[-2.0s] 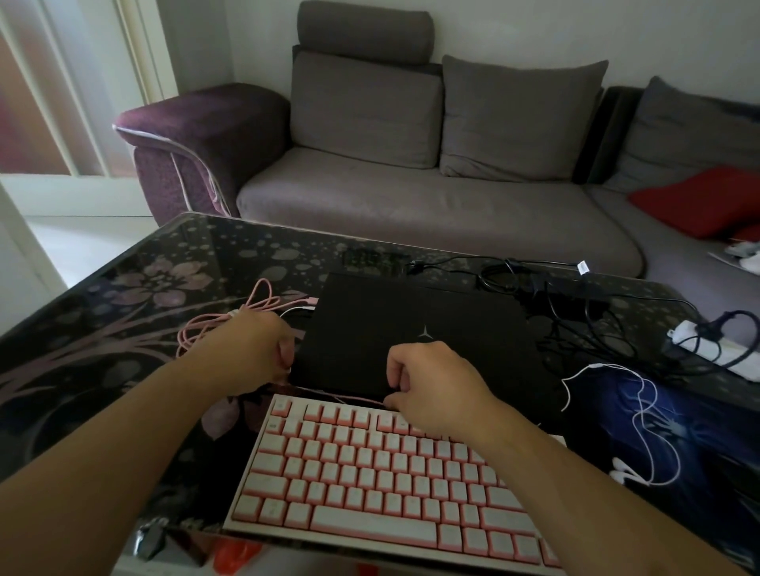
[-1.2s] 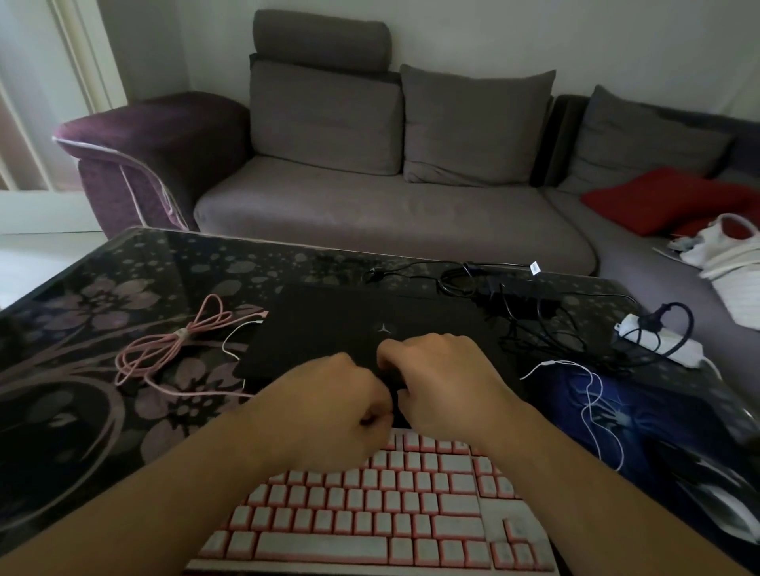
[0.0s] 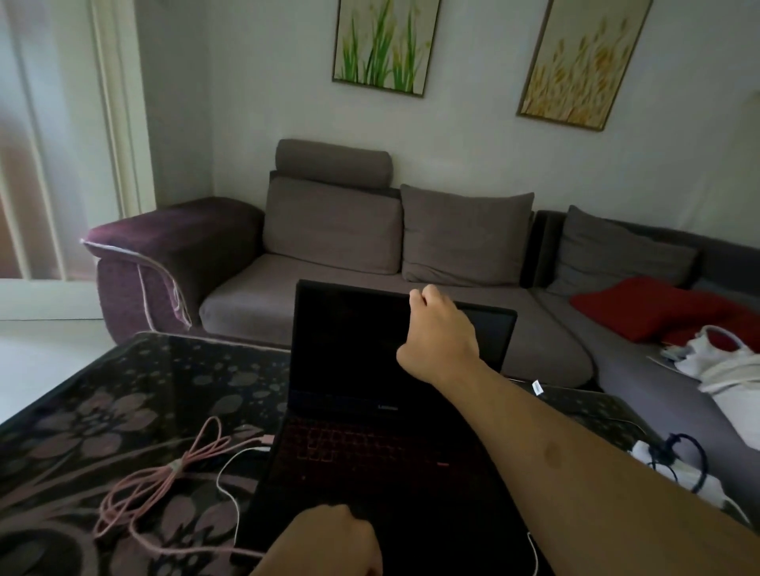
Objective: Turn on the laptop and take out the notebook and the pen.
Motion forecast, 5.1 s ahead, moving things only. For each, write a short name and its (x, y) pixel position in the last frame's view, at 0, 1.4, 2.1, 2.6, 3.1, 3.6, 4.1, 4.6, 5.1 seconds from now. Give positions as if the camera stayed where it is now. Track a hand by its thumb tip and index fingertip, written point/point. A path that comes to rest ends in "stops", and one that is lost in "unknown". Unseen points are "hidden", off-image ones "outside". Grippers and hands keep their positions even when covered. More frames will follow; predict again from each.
left hand: (363, 515)/(367, 505) outside outside outside outside outside outside outside outside
right hand: (408, 346)/(415, 294) outside outside outside outside outside outside outside outside

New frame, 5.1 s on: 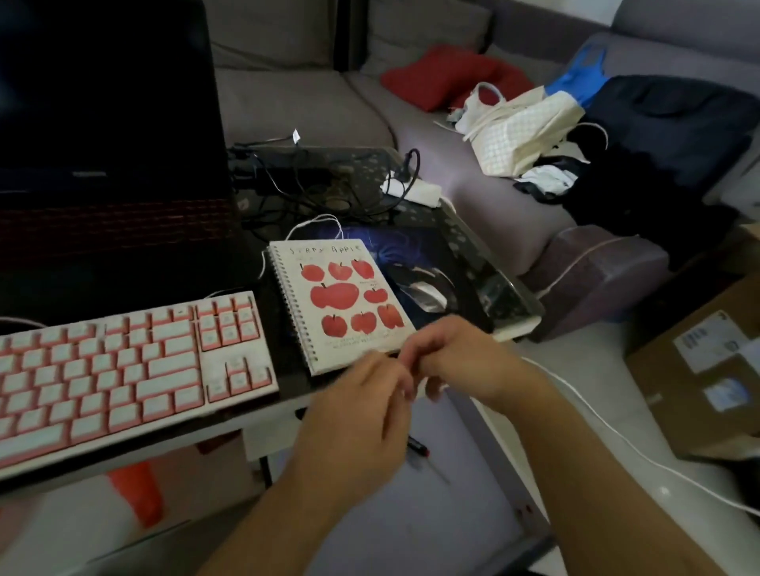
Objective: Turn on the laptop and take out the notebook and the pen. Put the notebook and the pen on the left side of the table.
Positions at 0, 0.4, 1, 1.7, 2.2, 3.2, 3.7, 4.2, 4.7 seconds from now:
black marker with red cap: (417, 447) (396, 431) (391, 429) (386, 464) (479, 259) (472, 264) stops
translucent gray pen: (435, 468) hidden hidden (396, 477) (492, 291) (477, 291) stops
white eraser with teal sleeve: (398, 413) (398, 413) hidden hidden (427, 262) (462, 274) (458, 268) stops
clear plastic set squares and protractor: (350, 444) (350, 444) (350, 444) (350, 444) (350, 444) (350, 444) (350, 444) (353, 452) (356, 460)
left hand: (408, 396)/(414, 396) (359, 499)/(365, 498) (377, 464)/(390, 472) (401, 482)/(422, 493) (446, 274)/(462, 284) (459, 274)/(487, 263) (393, 477)/(396, 455) (354, 467)/(355, 433) (352, 472)/(354, 453)
right hand: (429, 387)/(402, 392) (404, 457)/(427, 419) (379, 456)/(389, 433) (395, 486)/(387, 462) (483, 285)/(482, 289) (516, 281)/(499, 266) (458, 452)/(472, 467) (346, 458)/(349, 428) (356, 476)/(368, 447)

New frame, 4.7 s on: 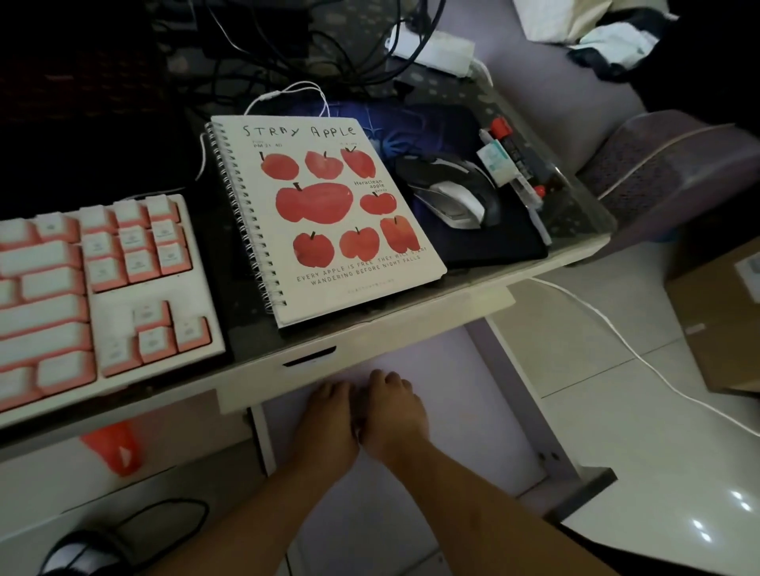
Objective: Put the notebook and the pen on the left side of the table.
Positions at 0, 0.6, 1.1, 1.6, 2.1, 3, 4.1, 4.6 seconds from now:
drawer with dark front: (427, 457) (427, 457) (427, 457) (427, 457) (427, 457) (427, 457) (400, 457) (376, 409)
clear plastic set squares and protractor: (357, 404) (359, 407) (357, 422) (347, 417) (346, 419) (353, 436) (304, 475) (311, 409)
left hand: (354, 415)/(356, 394) (351, 422)/(360, 389) (333, 413)/(345, 420) (324, 416)/(340, 434) (327, 415)/(339, 429) (350, 414)/(369, 418) (311, 476)/(328, 472) (319, 418)/(325, 406)
right hand: (358, 420)/(372, 388) (359, 416)/(369, 400) (399, 411)/(394, 386) (356, 423)/(361, 382) (362, 421)/(369, 394) (372, 414)/(353, 426) (397, 524)/(383, 475) (336, 454)/(324, 394)

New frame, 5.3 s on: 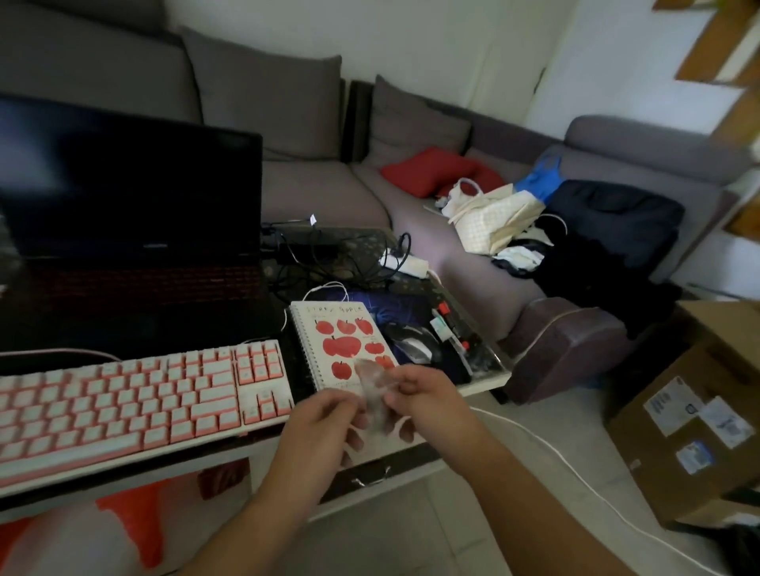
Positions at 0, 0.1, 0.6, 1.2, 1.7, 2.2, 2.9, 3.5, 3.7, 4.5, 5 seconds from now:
spiral notebook with apple cover: (343, 347) (343, 347) (344, 345) (345, 338) (331, 321) (78, 326) outside outside outside outside outside
clear plastic set squares and protractor: (375, 394) (362, 360) (358, 347) (360, 327) (338, 302) (92, 305) outside outside outside outside outside
left hand: (353, 403)/(367, 408) (343, 375)/(350, 368) (341, 379)/(322, 358) (340, 347)/(330, 342) (307, 328)/(307, 325) (2, 328)/outside outside outside outside outside outside
right hand: (389, 406)/(378, 396) (374, 357)/(368, 344) (391, 367)/(375, 363) (382, 354)/(379, 349) (351, 303)/(356, 305) (78, 296)/(96, 298) outside outside outside outside outside

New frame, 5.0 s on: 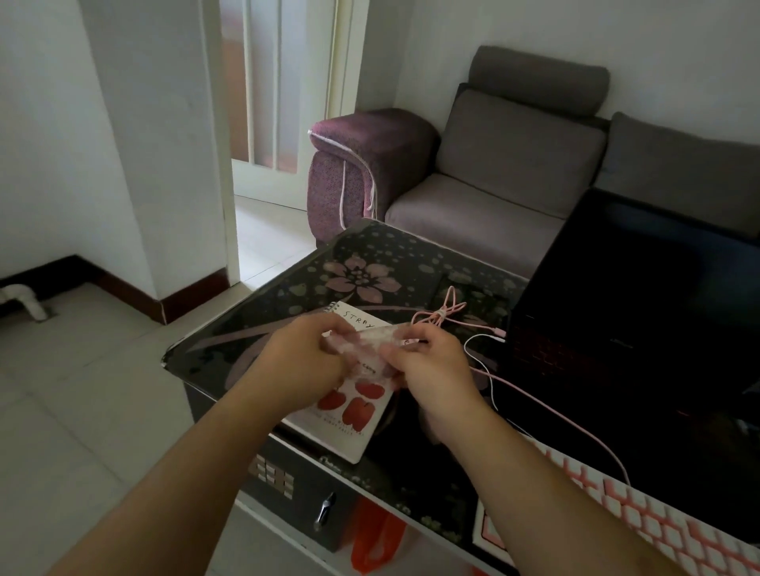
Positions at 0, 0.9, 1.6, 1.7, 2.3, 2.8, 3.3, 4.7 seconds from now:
clear plastic set squares and protractor: (370, 348) (265, 266) (310, 285) (310, 292) hidden hidden hidden hidden
left hand: (358, 356)/(361, 339) (249, 277)/(260, 276) (275, 291)/(283, 282) (282, 291)/(294, 285) (427, 315)/(430, 319) outside outside outside
right hand: (375, 351)/(389, 335) (311, 327)/(278, 320) (324, 285)/(317, 274) (318, 289)/(314, 287) (432, 330)/(422, 328) outside outside outside

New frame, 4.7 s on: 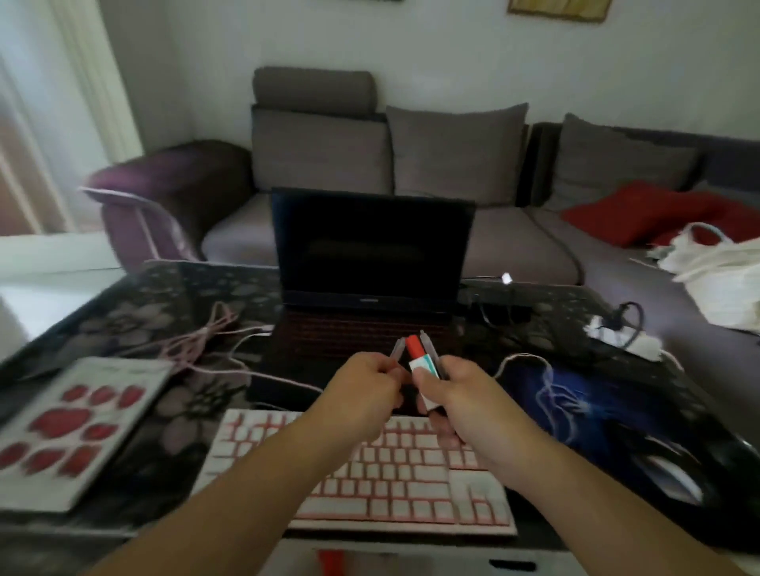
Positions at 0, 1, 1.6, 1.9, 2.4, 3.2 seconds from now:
black marker with red cap: (419, 359) (64, 386) (84, 370) (77, 320) (66, 358) (66, 358)
translucent gray pen: (437, 368) (16, 381) (33, 368) (43, 317) (38, 311) (45, 436)
white eraser with teal sleeve: (425, 374) hidden (31, 397) (32, 378) (54, 375) (60, 423)
left hand: (389, 367)/(407, 381) (42, 375)/(48, 399) (37, 392)/(40, 393) (43, 361)/(39, 363) (56, 371)/(53, 371) (34, 382)/(59, 379)
right hand: (405, 368)/(400, 378) (62, 390)/(57, 400) (98, 375)/(84, 388) (96, 327)/(106, 327) (101, 314)/(97, 324) (111, 377)/(125, 401)

